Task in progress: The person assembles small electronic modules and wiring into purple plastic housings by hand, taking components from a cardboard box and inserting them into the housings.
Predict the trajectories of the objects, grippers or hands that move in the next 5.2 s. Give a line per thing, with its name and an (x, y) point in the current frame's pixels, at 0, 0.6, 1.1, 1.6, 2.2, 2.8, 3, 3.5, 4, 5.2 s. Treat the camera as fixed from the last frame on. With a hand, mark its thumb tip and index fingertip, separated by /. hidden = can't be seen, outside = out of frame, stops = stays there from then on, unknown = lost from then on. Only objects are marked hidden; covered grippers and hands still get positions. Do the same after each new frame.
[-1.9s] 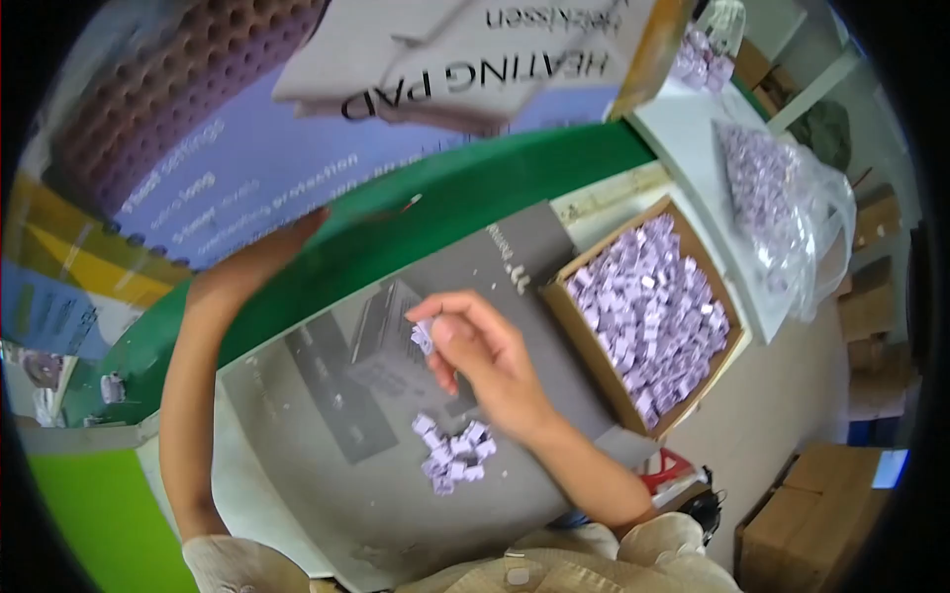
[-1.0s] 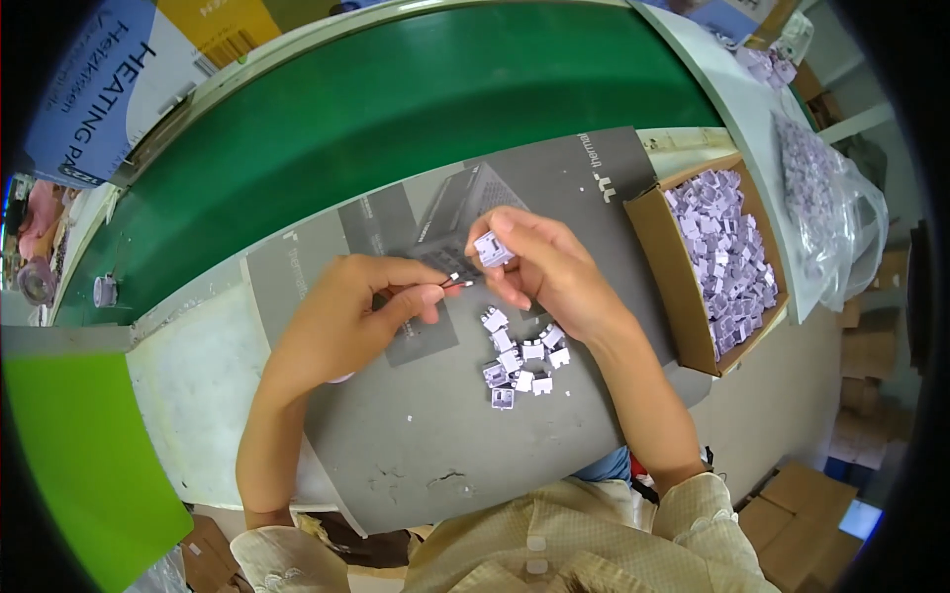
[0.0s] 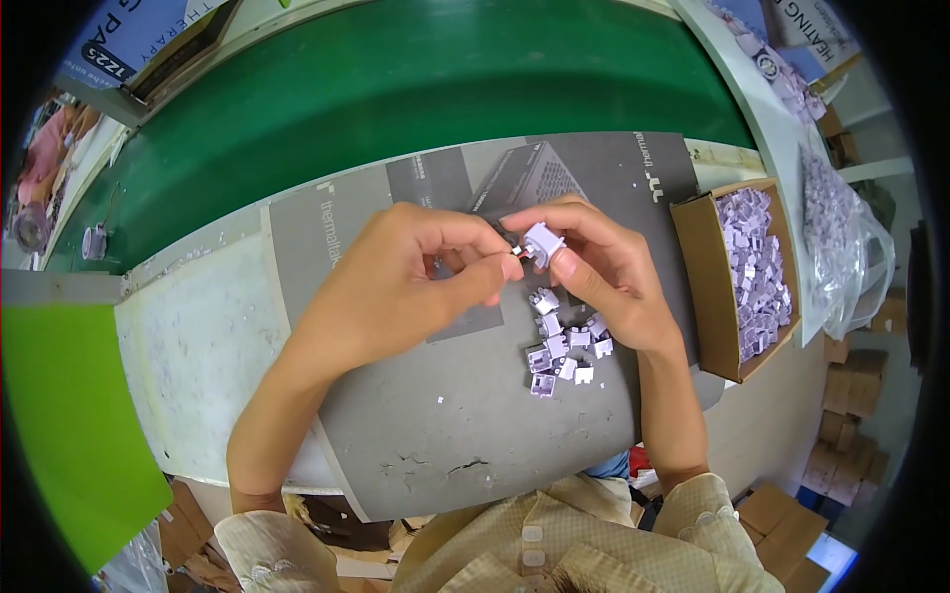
round purple fan housing with wires: hidden (393, 346) (426, 313) (455, 285) (485, 268) (506, 276) (501, 273) (510, 282) (506, 300) (515, 294)
small purple plastic connector piece: (542, 245) (528, 264) (512, 264) (497, 281) (556, 254) (576, 250) (574, 247) (584, 269) (582, 295) (581, 280)
left hand: (508, 273)/(513, 280) (506, 277)/(486, 249) (448, 313)/(471, 238) (452, 321)/(470, 243) (505, 336)/(495, 230) (546, 340)/(515, 235) (528, 341)/(512, 221) (519, 332)/(530, 218) (521, 345)/(542, 236) (491, 320)/(531, 230)
right hand: (548, 254)/(516, 218) (530, 281)/(511, 232) (523, 276)/(513, 241) (511, 296)/(497, 265) (543, 281)/(547, 241) (562, 282)/(567, 246) (554, 276)/(560, 243) (555, 288)/(567, 272) (554, 306)/(565, 304) (553, 296)/(568, 255)

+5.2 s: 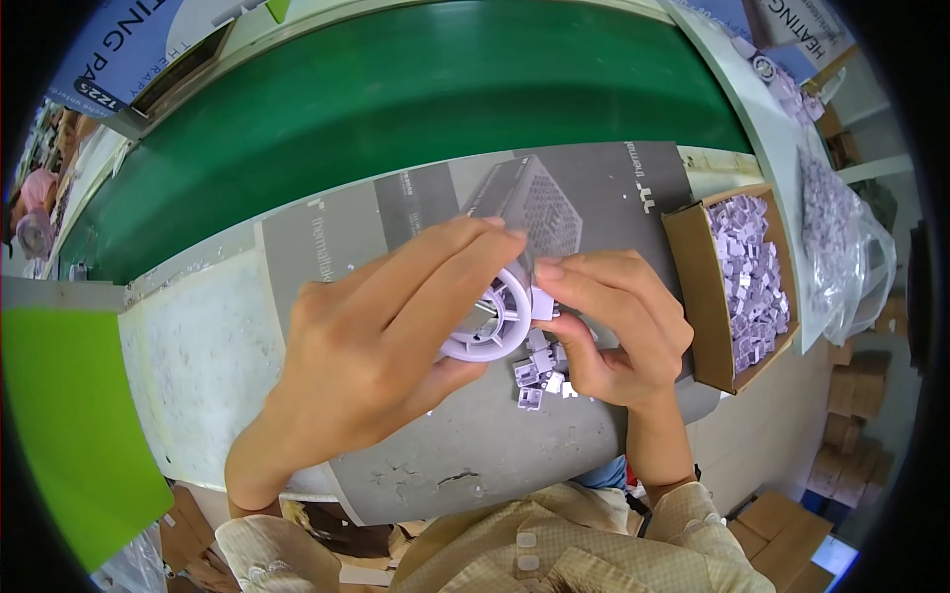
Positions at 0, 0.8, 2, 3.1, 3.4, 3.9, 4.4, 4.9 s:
round purple fan housing with wires: (487, 314) (488, 327) (209, 181) (121, 223) stops
small purple plastic connector piece: (543, 304) (550, 319) (224, 166) (140, 203) stops
small purple plastic connector piece: hidden hidden (526, 313) (505, 216) (488, 236) (517, 198) (522, 188) (489, 216)
left hand: (471, 336)/(505, 250) (478, 342)/(500, 260) (232, 194)/(193, 151) (499, 251)/(473, 199) (495, 256)/(477, 222) (424, 227)/(408, 189) (414, 214)/(388, 159) (449, 226)/(419, 173)
right hand: (533, 313)/(544, 273) (518, 334)/(534, 294) (497, 335)/(488, 284) (493, 214)/(496, 189) (489, 225)/(473, 214) (522, 185)/(505, 181) (535, 184)/(513, 161) (485, 232)/(471, 203)

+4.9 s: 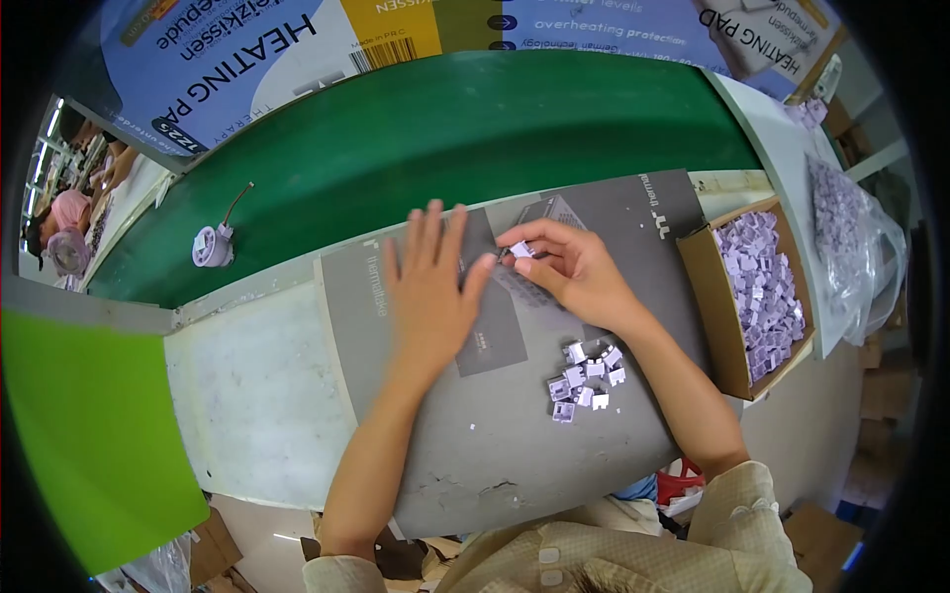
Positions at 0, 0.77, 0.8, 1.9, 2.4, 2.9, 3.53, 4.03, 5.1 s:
small purple plastic connector piece: (521, 251) (517, 236) (515, 235) (533, 229) (524, 243) stops
left hand: (486, 261)/(457, 214) (435, 216)/(414, 216) (432, 216)/(411, 216) (508, 257)/(508, 231) (507, 256)/(505, 242) (501, 250)/(501, 240) (498, 251)/(499, 243) (498, 251)/(497, 243) (488, 256)/(508, 243)
right hand: (519, 265)/(505, 240) (511, 249)/(502, 227) (510, 249)/(501, 227) (548, 212)/(518, 211) (534, 232)/(507, 228) (534, 241)/(509, 224) (526, 248)/(507, 231) (525, 251)/(509, 231) (523, 261)/(509, 227)

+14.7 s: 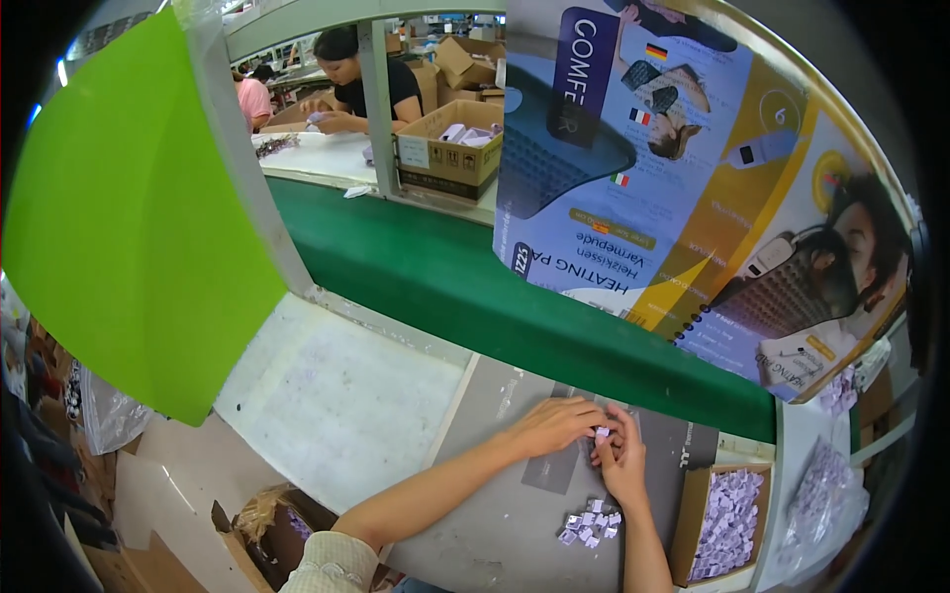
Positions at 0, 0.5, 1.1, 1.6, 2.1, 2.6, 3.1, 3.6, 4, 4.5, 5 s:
left hand: (588, 437)/(610, 420) (592, 442)/(609, 427) (589, 444)/(598, 431) (587, 443)/(596, 430) (587, 441)/(595, 431) (588, 444)/(597, 431) (581, 446)/(590, 430) (576, 451)/(587, 440) (575, 453)/(580, 441) (571, 442)/(576, 431) (571, 442)/(576, 429)
right hand: (599, 437)/(611, 407) (598, 440)/(606, 409) (598, 439)/(600, 410) (598, 437)/(599, 410) (597, 435)/(598, 410) (596, 437)/(598, 411) (592, 441)/(594, 413) (593, 444)/(598, 418) (583, 452)/(593, 428) (581, 443)/(594, 418) (594, 433)/(607, 409)

